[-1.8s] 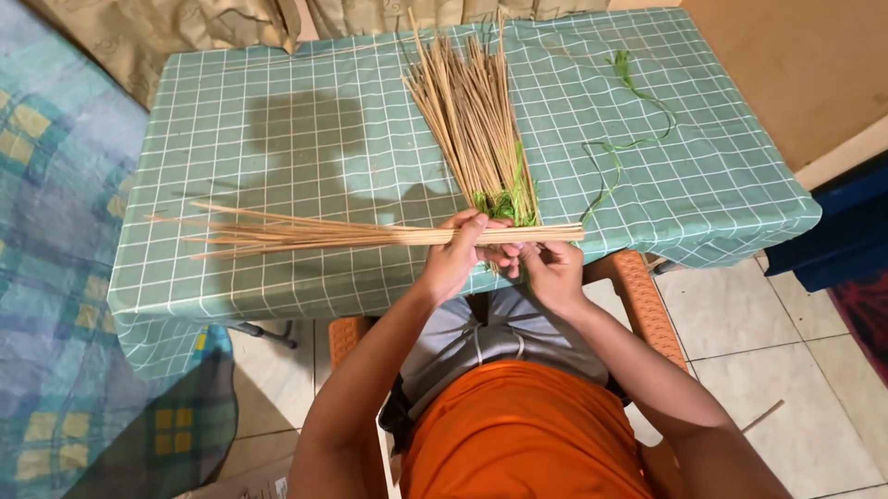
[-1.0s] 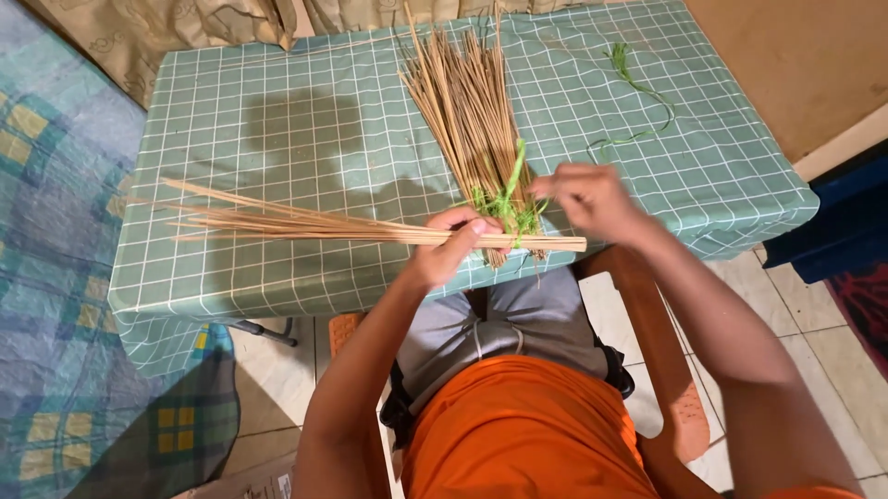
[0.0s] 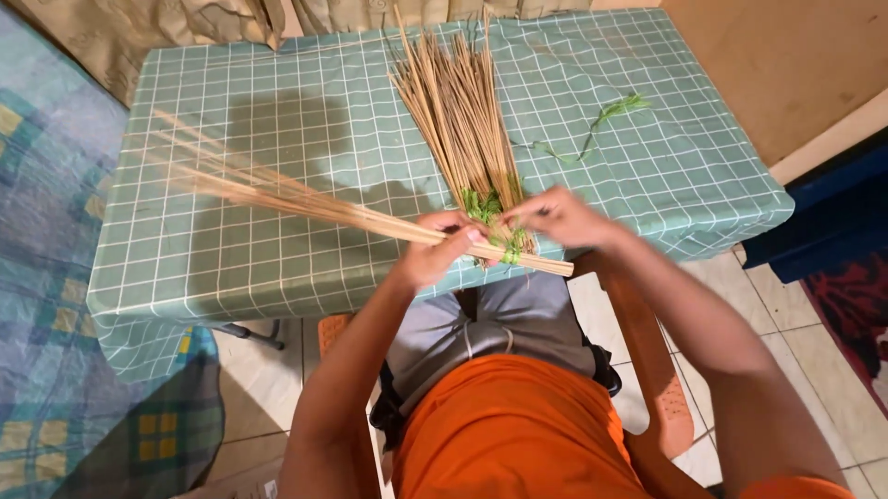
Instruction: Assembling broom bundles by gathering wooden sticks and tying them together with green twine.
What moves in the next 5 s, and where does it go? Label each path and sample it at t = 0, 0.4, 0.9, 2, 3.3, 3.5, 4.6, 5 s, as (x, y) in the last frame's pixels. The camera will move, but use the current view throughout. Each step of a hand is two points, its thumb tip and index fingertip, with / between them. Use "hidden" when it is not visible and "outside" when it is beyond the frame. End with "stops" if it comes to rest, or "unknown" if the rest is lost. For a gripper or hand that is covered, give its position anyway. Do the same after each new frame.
thin bundle of wooden sticks: (364, 219) (362, 217) (369, 220) (336, 214) (362, 196) (341, 211) (321, 204) (353, 197)
length of green twine: (519, 226) (529, 193) (532, 215) (520, 203) (505, 201) (473, 235) (468, 239) (479, 236)
left hand: (479, 232)/(478, 244) (480, 224)/(477, 229) (484, 218)/(483, 233) (464, 210)/(464, 219) (458, 206)/(459, 218) (431, 192)/(438, 206) (430, 188)/(446, 197) (448, 212)/(455, 227)
right hand: (516, 225)/(497, 221) (535, 192)/(536, 189) (553, 199)/(549, 210) (536, 219)/(528, 214) (552, 155)/(526, 151) (493, 263)/(491, 261) (473, 293)/(461, 286) (517, 186)/(509, 188)

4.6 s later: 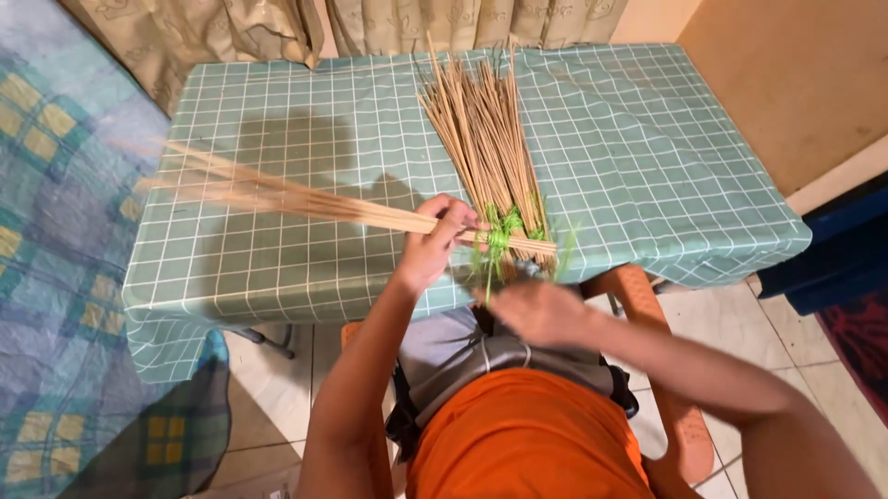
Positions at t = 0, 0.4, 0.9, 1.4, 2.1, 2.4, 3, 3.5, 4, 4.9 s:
thin bundle of wooden sticks: (358, 212) (388, 207) (390, 206) (376, 209) (339, 243) (323, 262) (346, 192) (347, 214) (342, 216) (327, 213)
length of green twine: (495, 252) (504, 251) (506, 268) (498, 262) (513, 239) (527, 246) (511, 228) (503, 230) (501, 242) (495, 242)
left hand: (463, 201)/(476, 211) (478, 225)/(483, 240) (494, 242)/(493, 256) (479, 228)/(482, 245) (502, 227)/(509, 228) (518, 258)/(519, 249) (498, 220)/(496, 208) (511, 235)/(502, 224) (509, 228)/(502, 224) (493, 215)/(494, 222)
right hand: (499, 304)/(487, 297) (543, 204)/(534, 206) (543, 217)/(528, 214) (523, 222)/(525, 229) (523, 213)/(516, 214) (530, 215)/(530, 212) (522, 233)/(537, 212) (515, 230)/(541, 202) (512, 240)/(508, 229) (516, 244)/(515, 247)

